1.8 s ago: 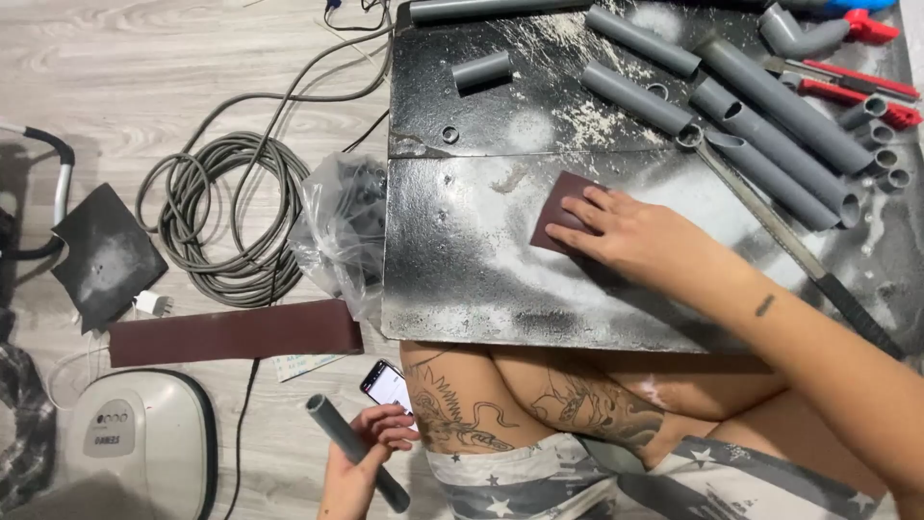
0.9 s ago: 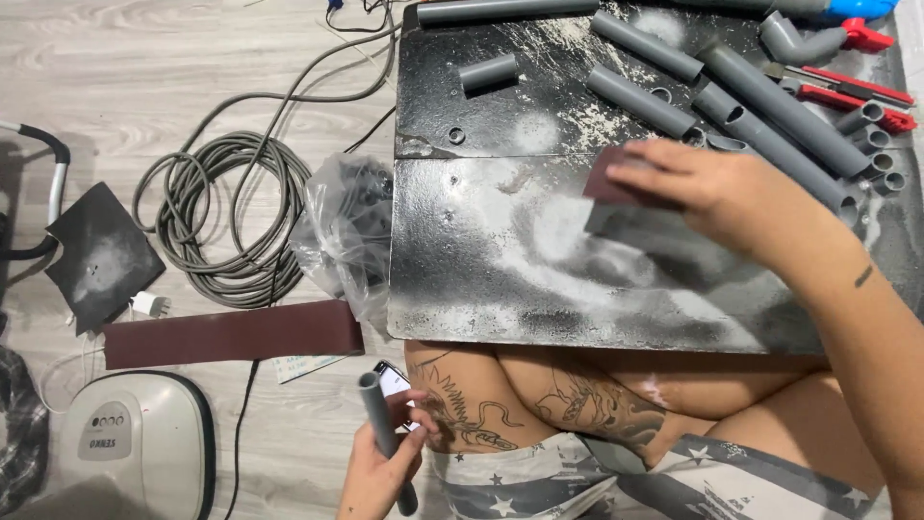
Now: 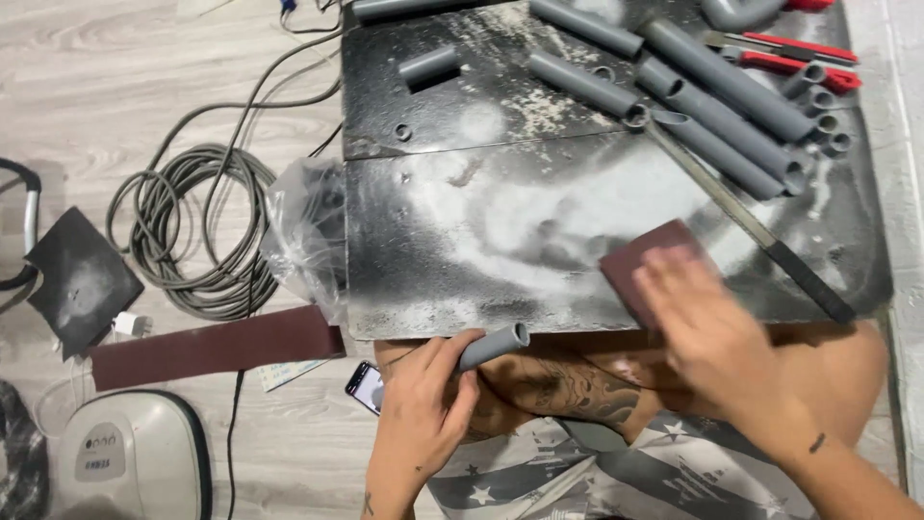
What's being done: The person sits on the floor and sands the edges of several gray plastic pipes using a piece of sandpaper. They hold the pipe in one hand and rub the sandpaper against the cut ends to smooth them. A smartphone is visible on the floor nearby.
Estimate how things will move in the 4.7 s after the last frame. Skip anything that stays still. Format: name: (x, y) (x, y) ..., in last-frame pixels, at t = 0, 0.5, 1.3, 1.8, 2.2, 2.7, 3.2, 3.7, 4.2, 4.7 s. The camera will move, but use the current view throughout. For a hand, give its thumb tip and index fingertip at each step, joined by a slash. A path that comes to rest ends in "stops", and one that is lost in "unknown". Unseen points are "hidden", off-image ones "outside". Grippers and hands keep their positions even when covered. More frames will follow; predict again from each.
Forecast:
gray plastic pipe: (465, 357) (533, 280) (490, 267) (548, 296) (561, 297) (578, 299) (567, 312) (584, 353) (568, 387) (586, 367)
small maroon sandpaper piece: (654, 273) (722, 269) (743, 194) (735, 195) (617, 261) (663, 260) (634, 254) (681, 257) (632, 310) (696, 261)
left hand: (472, 379)/(479, 333) (581, 292)/(576, 272) (559, 240)/(543, 223) (609, 262)/(580, 232) (588, 296)/(589, 295) (601, 292)/(591, 250) (596, 296)/(602, 288) (628, 314)/(630, 326) (631, 357)/(630, 338) (632, 340)/(619, 339)
right hand: (675, 304)/(647, 268) (774, 284)/(722, 262) (746, 212)/(768, 166) (704, 230)/(887, 196) (624, 285)/(596, 273) (680, 275)/(631, 244) (660, 247)/(624, 234) (670, 276)/(659, 243) (641, 319)/(618, 298) (701, 288)/(671, 257)

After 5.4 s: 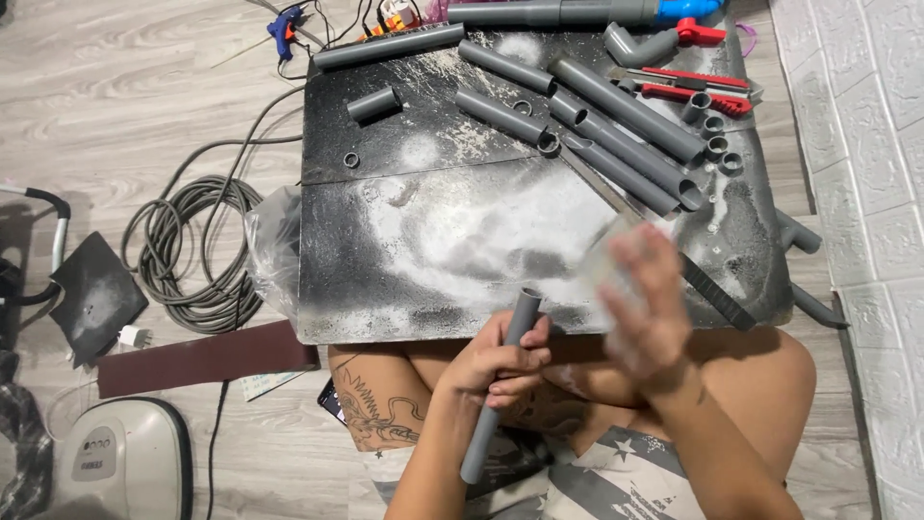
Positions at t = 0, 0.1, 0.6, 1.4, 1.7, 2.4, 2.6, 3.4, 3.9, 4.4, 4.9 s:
gray plastic pipe: (500, 381) (499, 412) (505, 388) (435, 316) (423, 308) (471, 286) (484, 287) stops
small maroon sandpaper piece: (614, 267) (534, 330) (599, 261) (558, 286) (555, 285) (546, 274) (533, 281) (520, 279) (524, 283) (529, 281) (533, 279)
smartphone: (332, 402) (332, 402) (332, 402) (332, 402) (332, 402) (332, 402) (332, 402) (353, 407) (341, 405) (331, 399) (328, 399)
left hand: (536, 361)/(520, 346) (543, 368)/(523, 353) (549, 346)/(534, 362) (527, 293)/(515, 264) (519, 288)/(512, 265) (540, 289)/(536, 272) (537, 305)/(523, 284) (357, 419)/(327, 394) (383, 417)/(341, 410) (376, 417)/(345, 409) (376, 415)/(333, 408)
right hand: (607, 330)/(585, 286) (533, 348)/(513, 336) (583, 295)/(592, 237) (547, 329)/(529, 302) (549, 307)/(513, 289) (547, 292)/(533, 255) (540, 299)/(520, 267) (527, 311)/(499, 273) (525, 315)/(505, 275) (532, 313)/(510, 274) (537, 306)/(514, 273)

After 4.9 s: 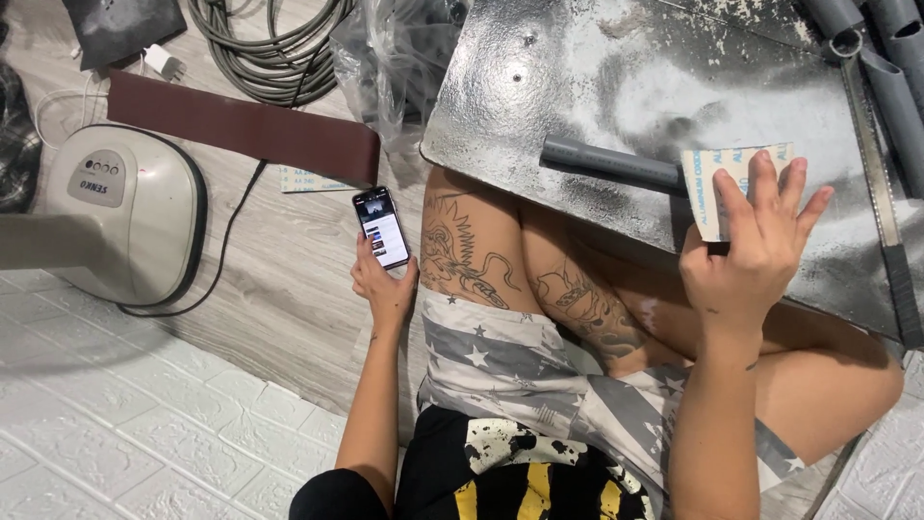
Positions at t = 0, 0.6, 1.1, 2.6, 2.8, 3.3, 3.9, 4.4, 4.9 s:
gray plastic pipe: (632, 169) (632, 169) (632, 169) (594, 126) (616, 146) (592, 127) (583, 139) (607, 144) (602, 142)
small maroon sandpaper piece: (736, 191) (745, 185) (907, 223) (851, 188) (877, 169) (857, 191) (883, 187) (882, 179) (887, 193)
left hand: (414, 262)/(370, 237) (440, 316)/(438, 298) (700, 260)/(736, 221) (804, 158)/(821, 129) (833, 200)/(847, 167) (830, 160)/(829, 124) (792, 166)/(817, 141) (838, 195)/(856, 156) (864, 176)/(877, 135)
right hand: (712, 225)/(719, 174) (729, 222)/(725, 172) (875, 244)/(812, 245) (840, 211)/(850, 129) (903, 204)/(853, 155) (850, 218)/(843, 141) (863, 217)/(898, 134) (916, 212)/(877, 150) (877, 226)/(889, 141)

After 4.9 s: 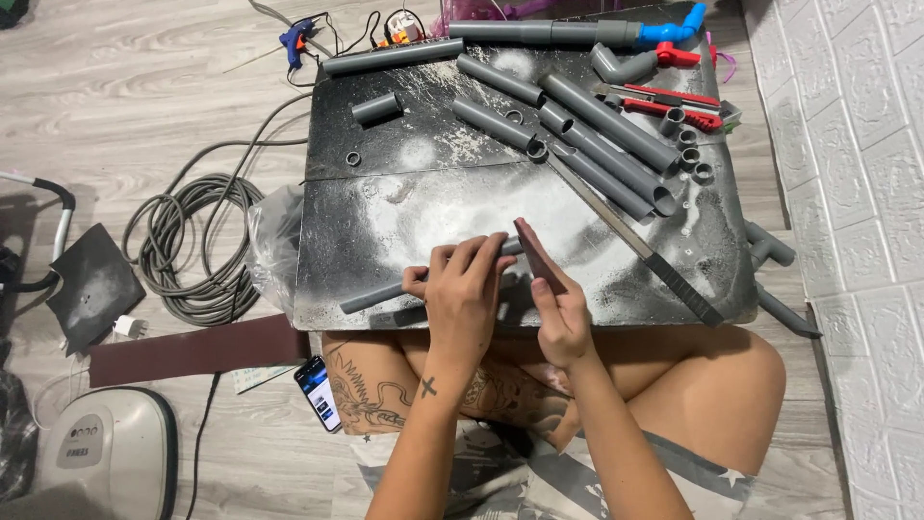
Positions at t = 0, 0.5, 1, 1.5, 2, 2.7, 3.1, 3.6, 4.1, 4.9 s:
small maroon sandpaper piece: (539, 257) (540, 251) (533, 255) (572, 240) (538, 249) (532, 246) (544, 245) (542, 250) (544, 257) (522, 271)
left hand: (515, 254)/(505, 232) (509, 261)/(516, 240) (500, 254)/(510, 235) (523, 270)/(519, 247) (506, 259)/(511, 239) (496, 259)/(510, 244) (517, 261)/(528, 251) (512, 271)/(529, 258) (506, 260)/(520, 248) (494, 259)/(497, 235)
right hand: (541, 277)/(525, 230) (543, 270)/(511, 244) (542, 261)/(498, 276) (598, 258)/(558, 223) (545, 265)/(521, 218) (542, 263)/(515, 218) (565, 246)/(509, 232) (568, 257)/(509, 230) (571, 285)/(526, 281) (532, 306)/(516, 235)

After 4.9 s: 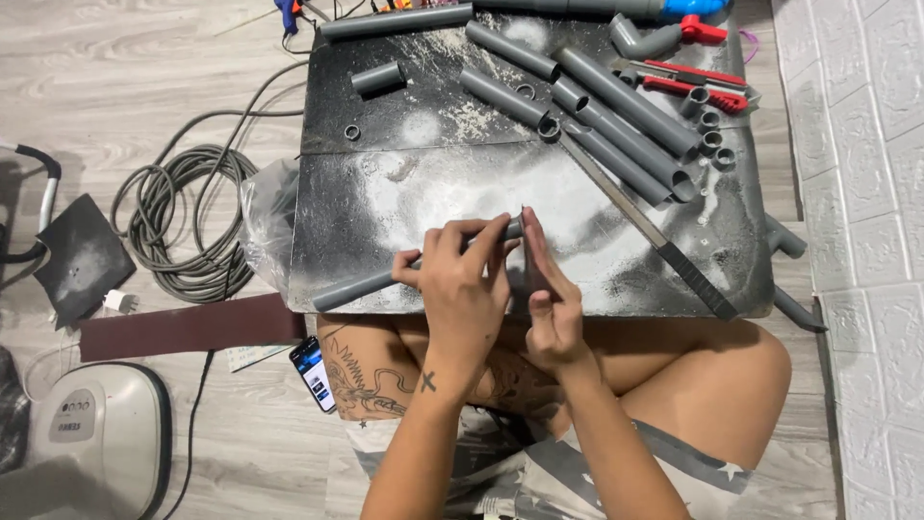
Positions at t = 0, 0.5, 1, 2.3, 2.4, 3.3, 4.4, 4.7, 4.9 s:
gray plastic pipe: (419, 266) (435, 272) (439, 277) (511, 300) (518, 303) (504, 262) (514, 244) (516, 240) (511, 251)
small maroon sandpaper piece: (534, 257) (565, 263) (562, 260) (609, 245) (609, 248) (607, 256) (601, 218) (585, 225) (609, 223)
left hand: (503, 243)/(507, 218) (531, 257)/(536, 240) (538, 265)/(541, 248) (542, 296)/(519, 259) (551, 305)/(519, 272) (538, 258)/(511, 235) (535, 216)/(521, 270) (538, 211)/(523, 264) (518, 264)/(543, 224)
right hand: (544, 294)/(528, 219) (578, 306)/(551, 229) (579, 310)/(551, 232) (632, 274)/(597, 280) (628, 272)/(589, 264) (619, 276)/(594, 288) (562, 265)/(545, 205) (587, 256)/(573, 212) (636, 257)/(615, 207)

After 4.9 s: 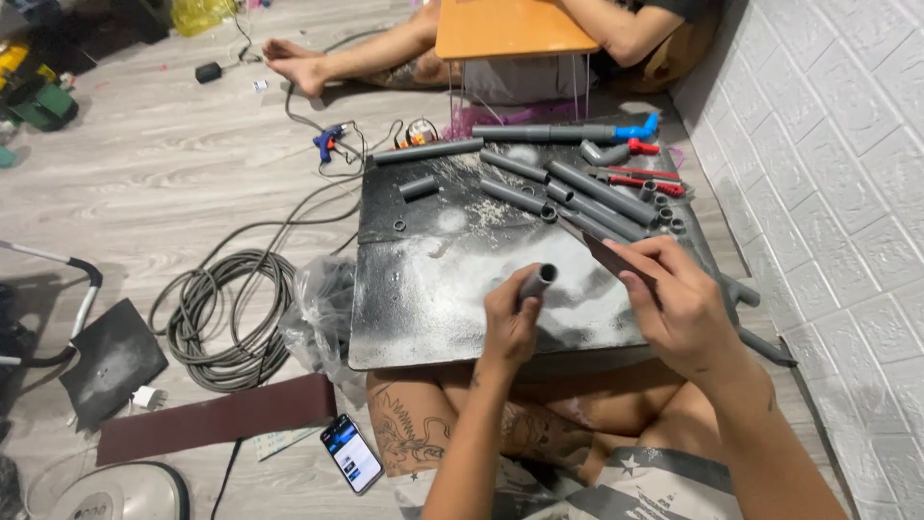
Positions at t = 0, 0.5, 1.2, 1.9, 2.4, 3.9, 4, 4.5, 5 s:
gray plastic pipe: (533, 289) (509, 323) (507, 324) (482, 299) (475, 303) (465, 281) (465, 283) (474, 290) (462, 282)
small maroon sandpaper piece: (603, 253) (597, 331) (578, 334) (601, 339) (605, 361) (590, 360) (584, 354) (611, 355) (570, 376)
left hand: (540, 295)/(553, 271) (534, 334)/(535, 309) (552, 325)/(544, 328) (549, 335)/(531, 289) (543, 329)/(525, 305) (542, 315)/(515, 300) (537, 316)/(503, 309) (493, 309)/(490, 312) (509, 328)/(505, 301)
right hand: (623, 271)/(606, 244) (610, 324)/(605, 314) (573, 368)/(575, 329) (600, 356)/(556, 314) (623, 388)/(568, 330) (614, 360)/(560, 327) (600, 352)/(557, 312) (621, 373)/(575, 321) (599, 402)/(534, 331)

